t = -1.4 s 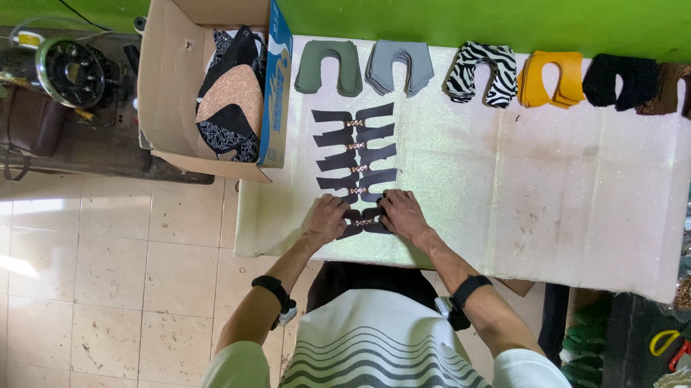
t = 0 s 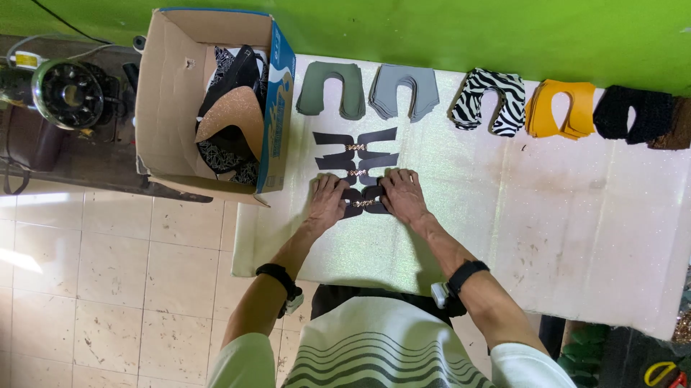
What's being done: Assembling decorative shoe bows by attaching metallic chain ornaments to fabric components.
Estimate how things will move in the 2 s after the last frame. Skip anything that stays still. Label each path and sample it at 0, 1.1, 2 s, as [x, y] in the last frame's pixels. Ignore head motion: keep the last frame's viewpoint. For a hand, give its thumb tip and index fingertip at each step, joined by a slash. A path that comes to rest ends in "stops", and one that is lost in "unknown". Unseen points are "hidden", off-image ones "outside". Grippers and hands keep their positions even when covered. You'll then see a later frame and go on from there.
dark shoe bow with gold chain: [364, 203] [356, 167] [366, 194]
left hand: [339, 201]/[344, 185] [336, 165]/[342, 149] [350, 202]/[365, 192]
right hand: [384, 199]/[383, 179] [372, 166]/[366, 139] [389, 191]/[387, 173]

